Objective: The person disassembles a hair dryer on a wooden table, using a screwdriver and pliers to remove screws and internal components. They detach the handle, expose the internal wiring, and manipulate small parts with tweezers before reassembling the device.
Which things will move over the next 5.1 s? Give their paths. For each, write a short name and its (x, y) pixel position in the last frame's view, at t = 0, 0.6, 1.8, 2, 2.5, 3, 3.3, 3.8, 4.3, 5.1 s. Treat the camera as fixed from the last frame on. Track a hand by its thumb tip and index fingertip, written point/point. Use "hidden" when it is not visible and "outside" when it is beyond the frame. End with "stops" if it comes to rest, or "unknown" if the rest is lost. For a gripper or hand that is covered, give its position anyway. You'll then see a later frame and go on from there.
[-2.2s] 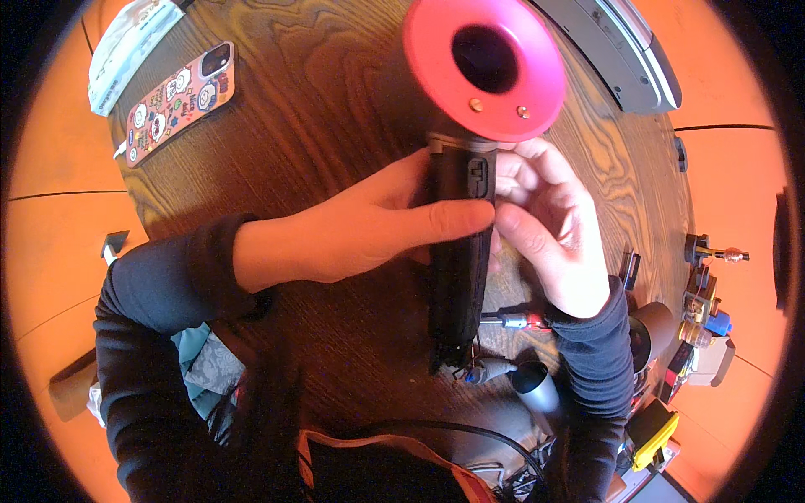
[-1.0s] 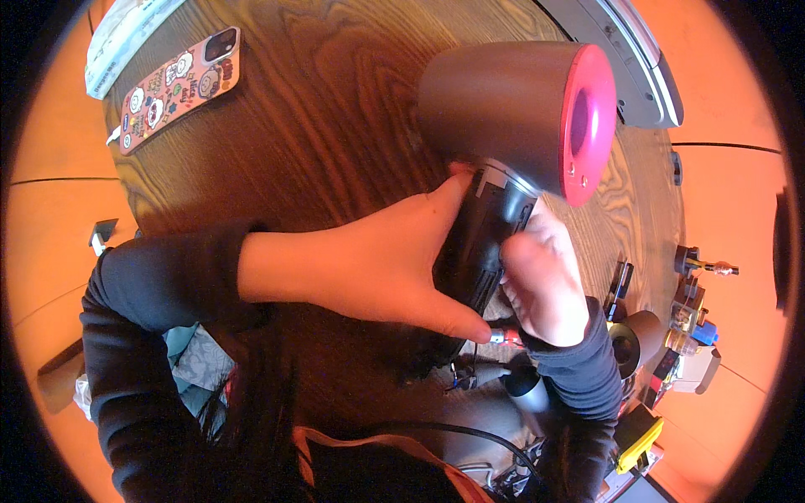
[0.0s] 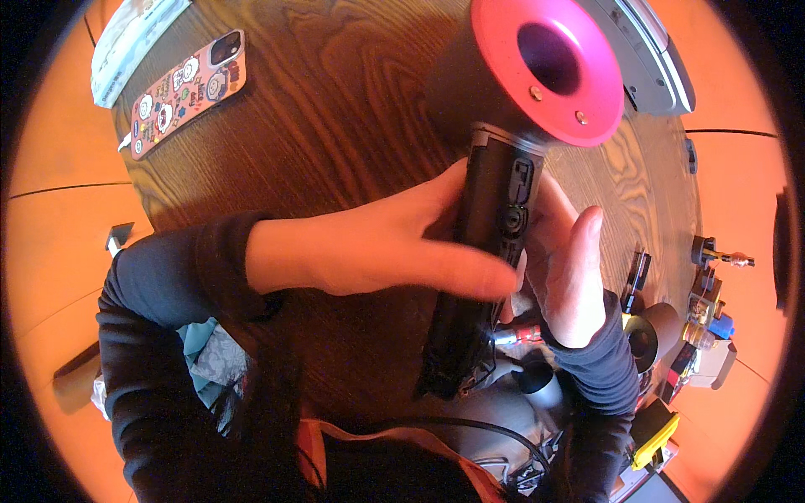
pink and grey hair dryer: (507, 153) (474, 174) (413, 144) (439, 152) (461, 152) (472, 140) (482, 147) (484, 149) (484, 153) (472, 134)
small black oval switch cap: hidden hidden hidden (566, 120) (565, 124) (548, 173) (505, 178) (503, 176) (504, 183) hidden
black curved switch cover panel: (516, 201) (471, 199) hidden hidden (465, 187) (481, 178) (498, 204) (495, 206) (493, 205) (485, 191)
left hand: (507, 298)/(538, 204) (486, 250)/(495, 201) (470, 266)/(471, 174) (469, 251)/(475, 171) (483, 234)/(492, 173) (498, 242)/(503, 177) (504, 279)/(505, 177) (504, 293)/(503, 163) (498, 303)/(509, 161) (494, 273)/(495, 156)
right hand: (583, 193)/(479, 169) (576, 141)/(577, 118) (514, 102)/(545, 88) (600, 102)/(614, 84) (565, 135)/(575, 125) (565, 196)/(574, 179) (530, 214)/(540, 198) (525, 220)/(520, 193) (516, 212)/(517, 174) (530, 225)/(501, 157)

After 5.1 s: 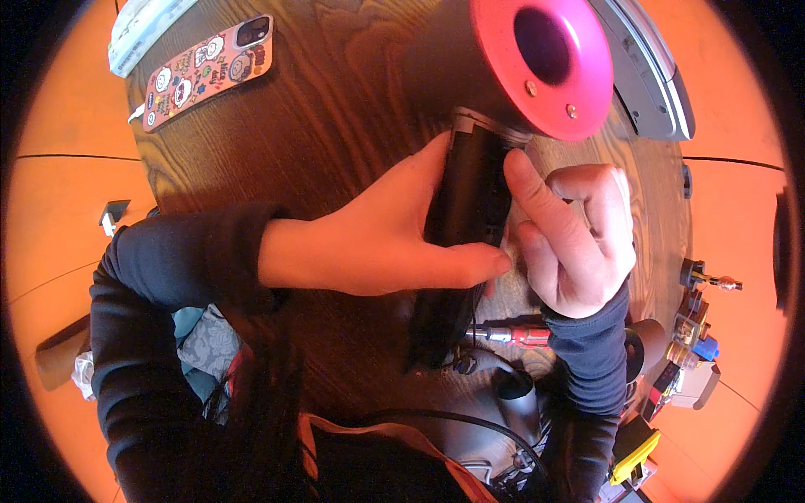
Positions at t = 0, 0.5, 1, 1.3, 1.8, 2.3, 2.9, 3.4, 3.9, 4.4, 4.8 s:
pink and grey hair dryer: (487, 141) (496, 145) (499, 163) (497, 143) (502, 160) (500, 164) (504, 162) (473, 104) (454, 64) (437, 48) (489, 41)
small black oval switch cap: hidden hidden (513, 192) (528, 203) (531, 192) (521, 192) (509, 141) (496, 98) (477, 69) hidden hidden
black curved switch cover panel: (494, 195) (508, 198) (505, 209) (505, 195) (506, 214) (503, 218) (509, 216) (491, 122) (479, 91) (454, 101) hidden
left hand: (498, 273)/(505, 164) (508, 278)/(516, 177) (503, 290)/(512, 176) (506, 280)/(503, 178) (500, 296)/(505, 169) (495, 296)/(499, 170) (509, 310)/(514, 186) (518, 216)/(511, 129) (505, 170)/(490, 98) (504, 196)/(512, 62) (503, 129)/(510, 57)
right hand: (532, 232)/(513, 164) (523, 212)/(523, 157) (513, 220)/(523, 189) (533, 217)/(554, 199) (547, 205)/(538, 195) (523, 198)/(539, 251) (535, 183)/(551, 239) (578, 168)/(567, 215) (469, 248)/(516, 210) (531, 235)/(461, 180) (494, 212)/(547, 117)

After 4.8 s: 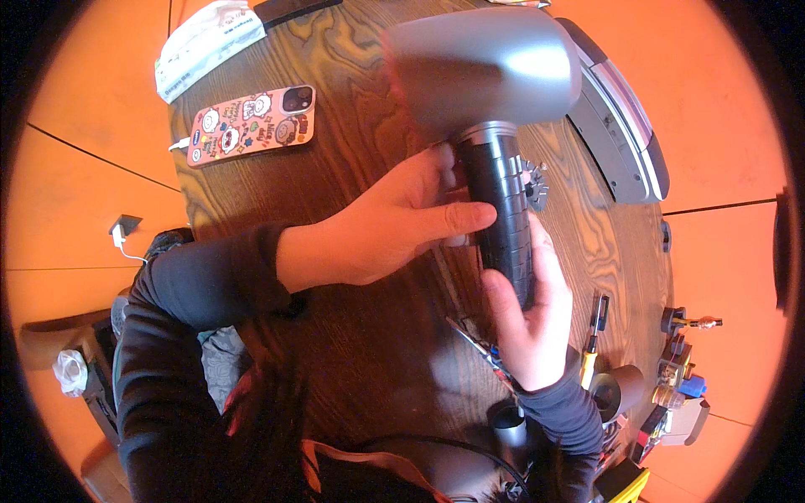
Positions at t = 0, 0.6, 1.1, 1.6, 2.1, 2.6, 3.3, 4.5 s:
pink and grey hair dryer: (488, 141) (431, 148) (420, 142) (437, 134) (418, 151) (415, 155) (415, 154) (428, 170)
black curved switch cover panel: hidden hidden hidden hidden (452, 172) (436, 171) (435, 163) (444, 184)
left hand: (492, 215)/(503, 150) (456, 193)/(493, 139) (407, 203)/(465, 136) (470, 179)/(502, 145) (463, 219)/(495, 162) (443, 210)/(476, 159) (428, 194)/(459, 154) (467, 241)/(473, 182)
right hand: (483, 275)/(528, 200) (552, 270)/(529, 220) (561, 242)/(511, 233) (497, 292)/(502, 234) (462, 302)/(510, 247) (562, 253)/(547, 231) (529, 285)/(531, 278) (491, 353)/(468, 297)

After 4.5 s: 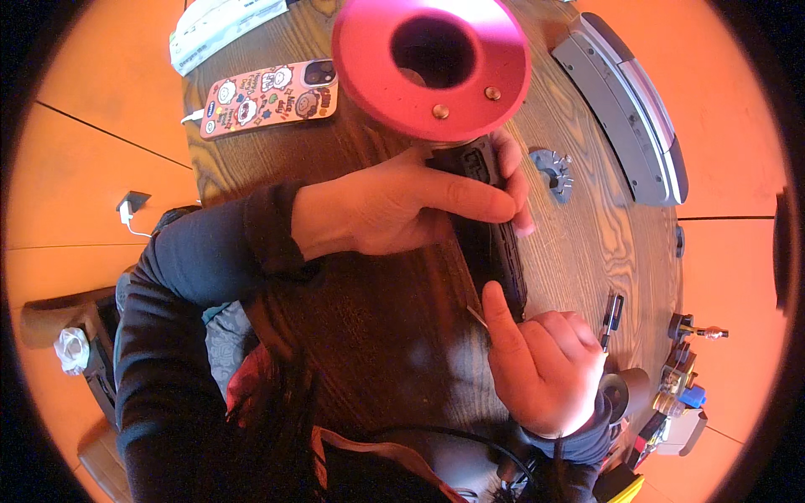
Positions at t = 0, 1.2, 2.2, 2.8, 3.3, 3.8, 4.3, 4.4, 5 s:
pink and grey hair dryer: (459, 151) (499, 168) (479, 207) (469, 193) (489, 214) (489, 223) (491, 234) (492, 234) (497, 243)
black curved switch cover panel: (474, 166) hidden hidden (577, 227) (548, 249) (532, 265) (536, 273) (536, 273) (532, 279)
left hand: (499, 226)/(505, 166) (523, 208)/(549, 214) (499, 256)/(511, 240) (480, 234)/(557, 203) (503, 285)/(544, 249) (495, 319)/(528, 247) (491, 324)/(521, 253) (491, 324)/(523, 255) (491, 340)/(523, 269)
right hand: (509, 346)/(492, 286) (512, 264)/(540, 204) (515, 277)/(516, 229) (528, 248)/(488, 228) (535, 254)/(519, 247) (692, 269)/(631, 306) (723, 274)/(649, 338) (719, 259)/(651, 331) (674, 225)/(624, 297)

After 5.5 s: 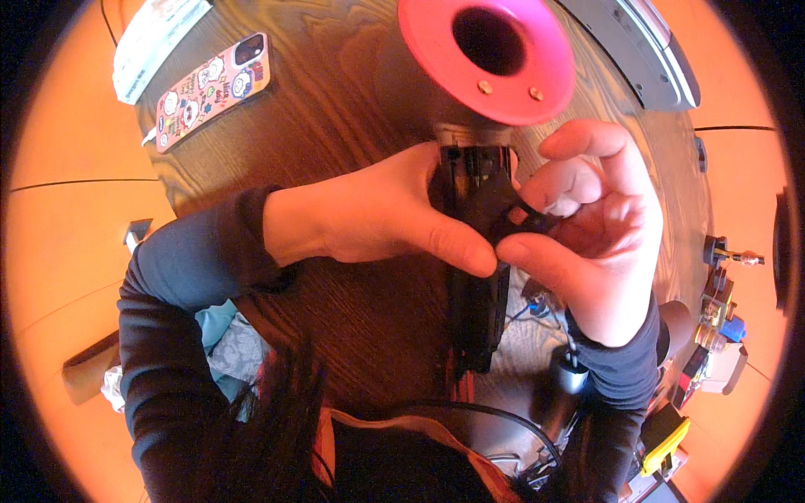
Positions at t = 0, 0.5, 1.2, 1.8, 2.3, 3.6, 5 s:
pink and grey hair dryer: (475, 151) (466, 152) (453, 158) (452, 162) (430, 141) (429, 120) (440, 130)
black curved switch cover panel: (506, 214) (610, 107) (563, 191) stops
slim dark precision screwdriver: (586, 281) (586, 281) (586, 281) (586, 281) (586, 281) (586, 281) (656, 225)
tiny screw: hidden hidden hidden (543, 100) (490, 199) hidden (507, 187)
left hand: (484, 302)/(530, 189) (476, 281)/(509, 193) (462, 285)/(503, 191) (458, 281)/(491, 195) (473, 205)/(466, 168) (448, 146)/(461, 124) (492, 185)/(483, 157)
right hand: (506, 273)/(544, 139) (648, 112)/(621, 78) (560, 173)/(555, 170) (549, 117)/(558, 107) (514, 215)/(513, 201) (620, 308)/(632, 282) unknown

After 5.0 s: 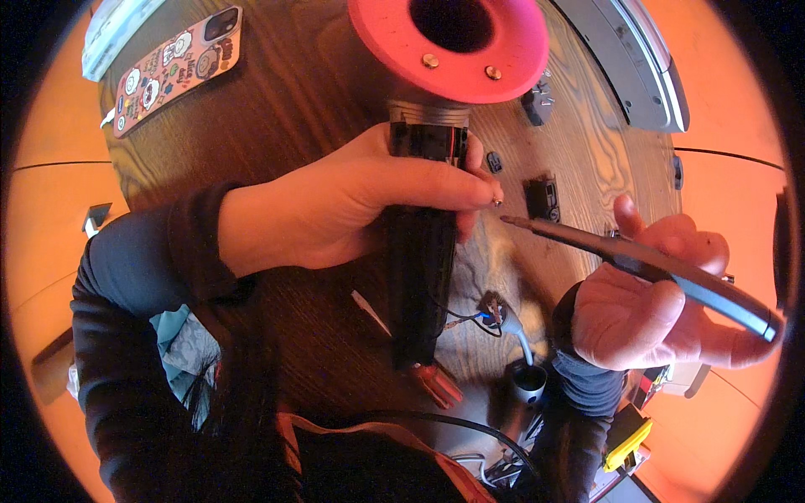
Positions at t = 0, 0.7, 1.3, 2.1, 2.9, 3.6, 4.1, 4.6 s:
pink and grey hair dryer: (429, 132) (430, 133) (429, 134) (423, 136) (418, 141) (430, 150) stops
slim dark precision screwdriver: (654, 264) (650, 273) (644, 278) (664, 222) (626, 258) (633, 252) (625, 277) (620, 289)
tiny screw: (497, 201) (499, 202) (496, 203) (518, 187) (472, 201) (480, 198) (470, 211) hidden
left hand: (483, 199)/(472, 165) (483, 205)/(478, 163) (479, 202)/(475, 163) (469, 210)/(495, 163) (461, 208)/(506, 157) (464, 234)/(508, 173) (459, 246)/(509, 176) (462, 242)/(509, 177)
right hand: (655, 263)/(766, 274) (663, 263)/(763, 281) (673, 269)/(762, 294) (685, 251)/(766, 272) (626, 256)/(719, 256) (630, 257)/(719, 254) (630, 273)/(717, 267) (618, 278)/(706, 271)

